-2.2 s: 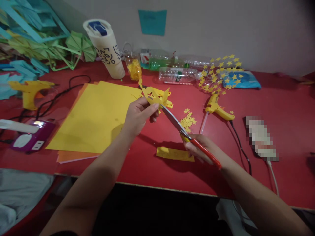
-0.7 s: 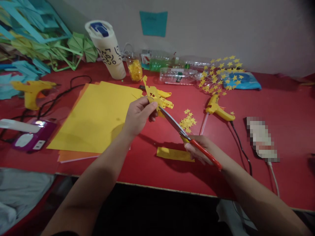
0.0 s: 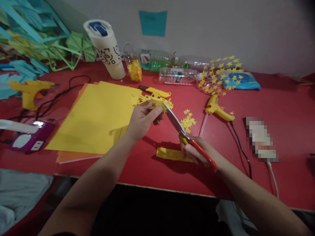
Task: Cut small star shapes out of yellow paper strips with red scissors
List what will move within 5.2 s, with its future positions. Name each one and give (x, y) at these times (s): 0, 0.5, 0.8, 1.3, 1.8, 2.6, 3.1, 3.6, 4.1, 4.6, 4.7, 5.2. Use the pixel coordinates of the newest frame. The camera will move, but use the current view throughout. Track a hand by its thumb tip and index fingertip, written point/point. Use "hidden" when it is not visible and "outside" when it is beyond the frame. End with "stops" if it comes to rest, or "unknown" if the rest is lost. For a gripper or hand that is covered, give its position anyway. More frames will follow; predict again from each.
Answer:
left hand: (163, 108)/(161, 115) (162, 110)/(161, 117) (161, 110)/(159, 117) (161, 109)/(159, 118) (159, 105)/(158, 112) (158, 107)/(155, 112) (158, 109)/(154, 113) stops

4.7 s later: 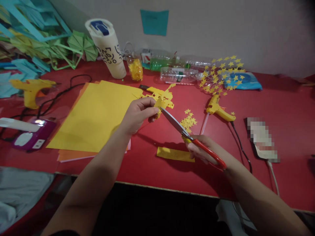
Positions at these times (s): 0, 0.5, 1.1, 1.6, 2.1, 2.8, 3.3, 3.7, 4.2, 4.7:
left hand: (158, 110)/(153, 112) (157, 110)/(154, 113) (157, 108)/(154, 111) (158, 108)/(154, 111) (159, 108)/(156, 112) (162, 110)/(156, 115) stops

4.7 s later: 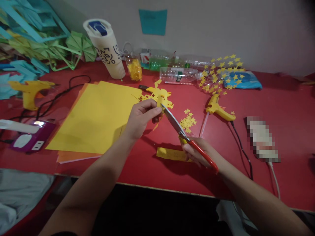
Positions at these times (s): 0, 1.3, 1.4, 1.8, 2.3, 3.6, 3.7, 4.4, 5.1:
partly cut yellow paper strip: (160, 102) (161, 108) (161, 108) (160, 107) (161, 108) (160, 109) (159, 109) (159, 112) (162, 120)
right hand: (177, 145)/(191, 153) (178, 145)/(191, 152) (177, 145)/(190, 152) (179, 145)/(191, 151) (180, 148)/(190, 153) (177, 148)/(190, 153) (178, 148)/(190, 152) (182, 146)/(188, 154) (184, 147)/(188, 154)

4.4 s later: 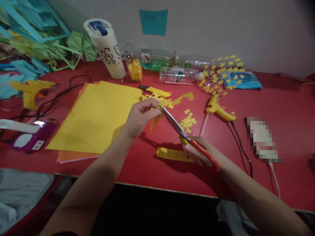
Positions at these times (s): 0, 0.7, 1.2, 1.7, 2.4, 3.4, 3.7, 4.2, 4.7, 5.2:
red-handled scissors: (185, 135) (184, 135) (184, 135) (185, 135) (203, 119) (212, 111) (197, 120) (218, 114) (193, 131) (197, 114)
partly cut yellow paper strip: (159, 112) (162, 120) (162, 120) (163, 120) (166, 134) (158, 120) (165, 130) (166, 128) (170, 128) (173, 116)
left hand: (159, 110)/(155, 115) (161, 114)/(157, 119) (162, 113)/(158, 118) (162, 113)/(158, 119) (175, 126)/(172, 131) (164, 115)/(167, 115) (173, 128)/(175, 121) (172, 125)/(175, 114) (174, 129)/(172, 125) (174, 133)/(174, 129)
right hand: (182, 145)/(188, 154) (184, 147)/(188, 154) (182, 144)/(188, 154) (181, 144)/(189, 155) (185, 131)/(189, 135) (195, 118)/(200, 124) (184, 130)/(188, 131) (198, 123)/(199, 123) (185, 136)/(192, 137) (182, 123)/(188, 126)

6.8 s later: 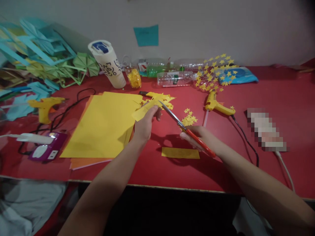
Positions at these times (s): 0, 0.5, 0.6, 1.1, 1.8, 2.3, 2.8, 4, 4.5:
partly cut yellow paper strip: (148, 109) (149, 110) (149, 110) (149, 110) (149, 110) (149, 111) (149, 111) (153, 108) (156, 109)
left hand: (156, 105)/(160, 111) (160, 106)/(162, 115) (158, 106)/(161, 114) (160, 107)/(162, 114) (160, 107)/(163, 112) (159, 108)/(163, 114) (160, 108)/(163, 114) (138, 93)/(145, 97) (158, 105)/(156, 109)

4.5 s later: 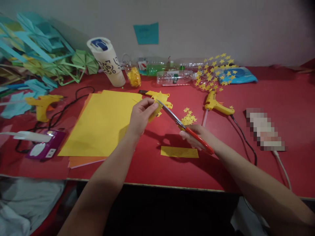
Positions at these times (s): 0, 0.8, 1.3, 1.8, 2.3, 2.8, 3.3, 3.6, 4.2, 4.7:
partly cut yellow paper strip: (155, 108) (160, 113) (160, 113) (159, 113) (158, 113) (163, 109) (159, 105) (154, 104) (150, 104) (151, 104)
left hand: (158, 103)/(156, 108) (160, 106)/(153, 114) (161, 106)/(152, 115) (159, 106)/(152, 114) (159, 105)/(153, 112) (177, 124)/(171, 122) (163, 106)/(165, 112) (161, 102)/(163, 115) (146, 91)/(158, 111) (160, 101)/(158, 108)
right hand: (173, 135)/(186, 139) (172, 134)/(181, 143) (172, 134)/(181, 143) (170, 135)/(182, 141) (171, 136)/(183, 141) (176, 132)/(185, 142) (172, 134)/(184, 141) (170, 134)/(185, 141) (171, 133)/(186, 139) (171, 132)/(189, 137)

